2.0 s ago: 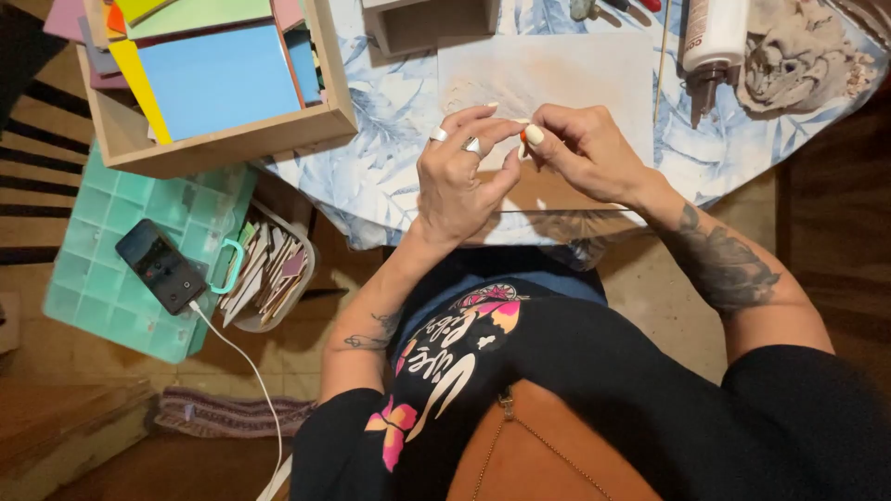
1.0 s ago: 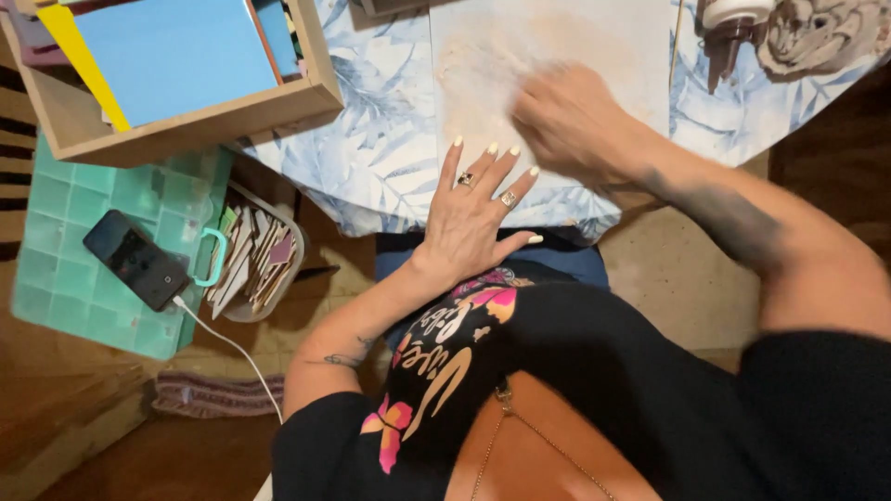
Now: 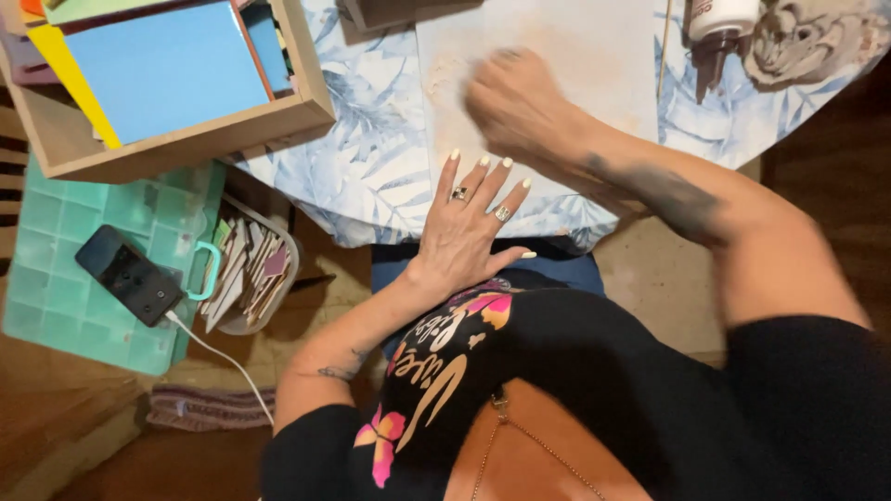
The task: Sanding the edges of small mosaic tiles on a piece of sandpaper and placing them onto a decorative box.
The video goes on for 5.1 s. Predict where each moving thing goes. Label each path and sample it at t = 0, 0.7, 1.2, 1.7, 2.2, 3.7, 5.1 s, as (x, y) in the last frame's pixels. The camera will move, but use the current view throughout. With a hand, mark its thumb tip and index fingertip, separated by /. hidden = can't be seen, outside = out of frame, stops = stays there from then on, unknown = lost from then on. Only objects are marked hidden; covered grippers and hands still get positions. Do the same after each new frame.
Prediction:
left hand: (529, 250)/(527, 183) (522, 175)/(541, 138) (530, 176)/(540, 155) (540, 205)/(535, 173) (536, 249)/(534, 187) (530, 250)/(530, 187) (525, 187)/(534, 152)
right hand: (468, 109)/(481, 112) (556, 160)/(553, 177) (553, 151)/(552, 177) (555, 167)/(557, 178) (451, 83)/(467, 89) (594, 172)/(589, 178) (550, 163)/(551, 182)

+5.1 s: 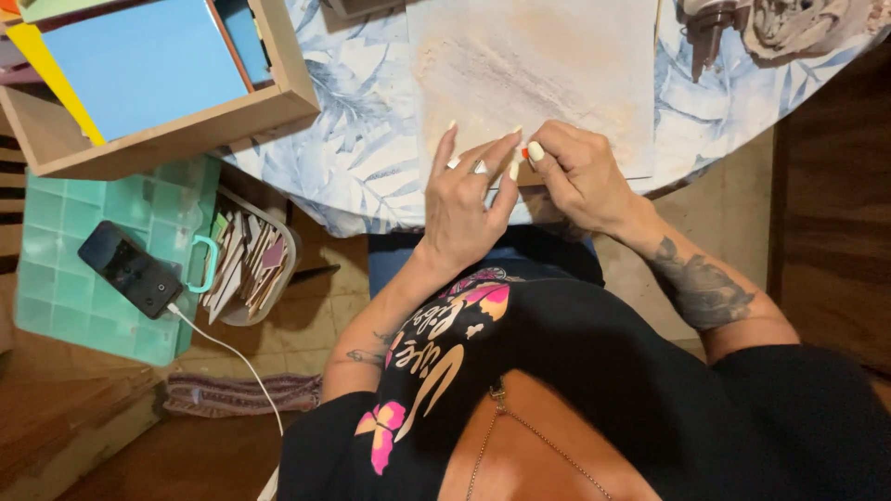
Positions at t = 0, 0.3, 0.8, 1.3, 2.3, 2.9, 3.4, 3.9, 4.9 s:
left hand: (509, 173)/(517, 136) (509, 221)/(509, 169) (513, 234)/(506, 169) (509, 235)/(502, 171) (511, 169)/(525, 140) (517, 193)/(511, 158) (512, 219)/(508, 169) (504, 182)/(504, 132) (504, 173)/(499, 144)
right hand: (535, 147)/(538, 167) (556, 155)/(567, 159) (563, 171)/(583, 164) (538, 149)/(547, 134) (530, 143)/(536, 165) (557, 146)/(579, 145) (458, 104)/(467, 95) (548, 158)/(561, 149) (512, 145)/(517, 156)

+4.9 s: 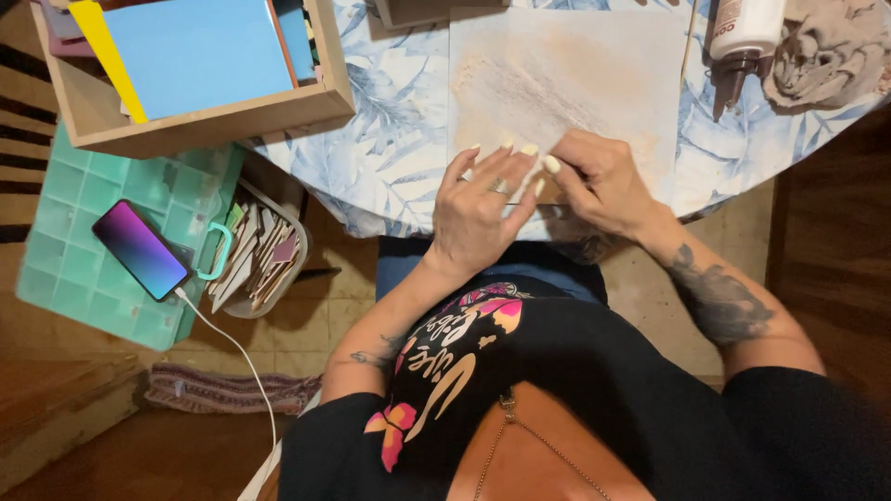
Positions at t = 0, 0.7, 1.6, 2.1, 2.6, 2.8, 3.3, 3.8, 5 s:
left hand: (537, 186)/(537, 159) (536, 238)/(532, 184) (539, 247)/(536, 179) (544, 246)/(535, 183) (545, 187)/(559, 154) (543, 184)/(556, 159) (549, 192)/(551, 171) (543, 243)/(540, 184) (538, 248)/(538, 179)
right hand: (547, 161)/(550, 173) (536, 138)/(557, 155) (552, 152)/(564, 152) (626, 201)/(636, 199) (565, 170)/(566, 186) (560, 167)/(567, 188) (554, 173)/(561, 191) (497, 110)/(509, 115) (500, 116)/(508, 116)

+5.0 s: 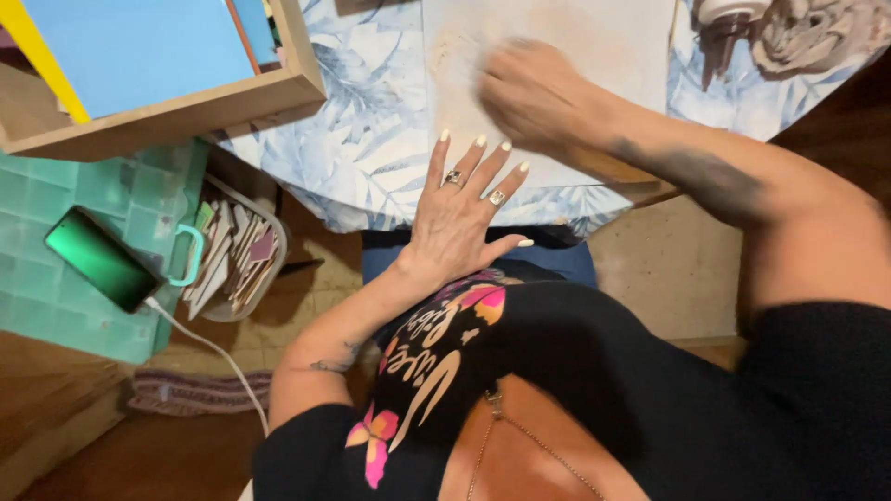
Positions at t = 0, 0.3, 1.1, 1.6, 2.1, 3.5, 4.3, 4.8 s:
small orange mosaic tile: hidden hidden (522, 122) (526, 124) (522, 135) hidden outside outside
left hand: (527, 238)/(525, 167) (522, 241)/(520, 169) (508, 140)/(519, 104) (517, 134)/(529, 109) (507, 145)/(527, 117) (508, 72)/(526, 67) (503, 79)/(495, 28) (501, 78)/(494, 31)
right hand: (481, 99)/(489, 99) (595, 178)/(602, 169) (533, 113)/(524, 143) (531, 118)/(531, 152) (531, 131)/(525, 167) (537, 63)/(539, 63) outside outside

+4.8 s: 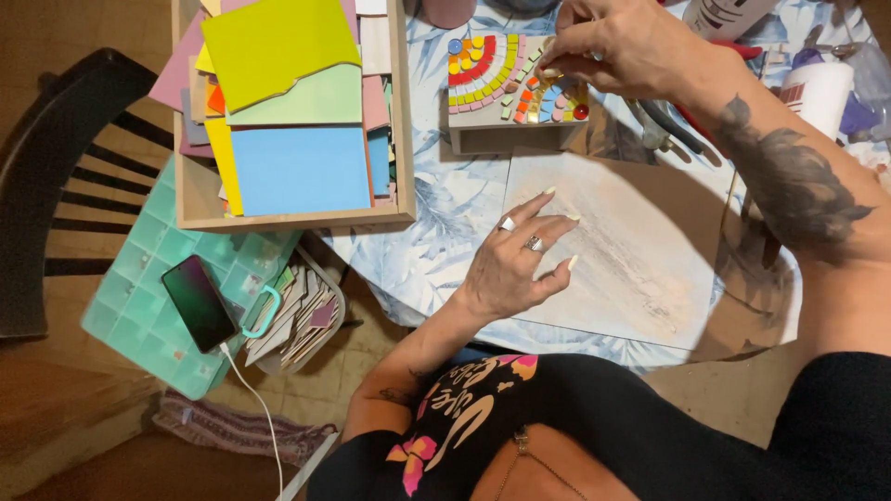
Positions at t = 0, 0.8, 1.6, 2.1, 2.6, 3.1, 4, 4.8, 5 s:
small orange mosaic tile: (553, 58) (552, 58) (551, 60) (578, 78) (589, 249) (585, 262) (587, 272) hidden hidden
left hand: (571, 255)/(572, 224) (570, 257)/(572, 225) (569, 256)/(570, 225) (553, 240)/(560, 215) (580, 261)/(587, 240) (574, 271)/(582, 260) (579, 274)/(586, 269) (579, 369)/(583, 318) (570, 375)/(583, 317)
right hand: (562, 70)/(548, 56) (572, 53)/(567, 37) (563, 62)/(567, 48) (591, 86)/(593, 73) (599, 249)/(620, 222) (617, 250)/(604, 252) (594, 271)/(593, 285) (642, 318)/(653, 314) (630, 308)/(641, 309)

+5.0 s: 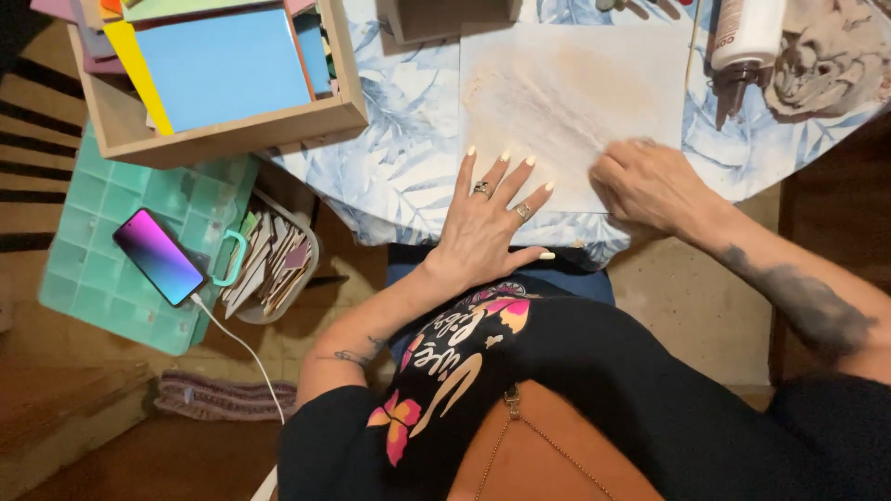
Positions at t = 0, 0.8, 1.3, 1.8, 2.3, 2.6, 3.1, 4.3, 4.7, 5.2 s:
left hand: (546, 252)/(551, 188) (548, 257)/(549, 188) (542, 261)/(549, 189) (542, 260)/(548, 187) (544, 259)/(545, 186) (538, 260)/(545, 186) (538, 255)/(541, 182) (536, 258)/(540, 185) (546, 210)/(543, 168) (545, 190)/(559, 162)
right hand: (599, 179)/(610, 177) (524, 131)/(533, 138) (617, 200)/(626, 201) (595, 186)/(598, 179) (477, 104)/(497, 113) (607, 190)/(612, 188) (598, 195)/(600, 186) (566, 175)/(571, 171) (580, 173)/(582, 192) (566, 166)/(566, 193)

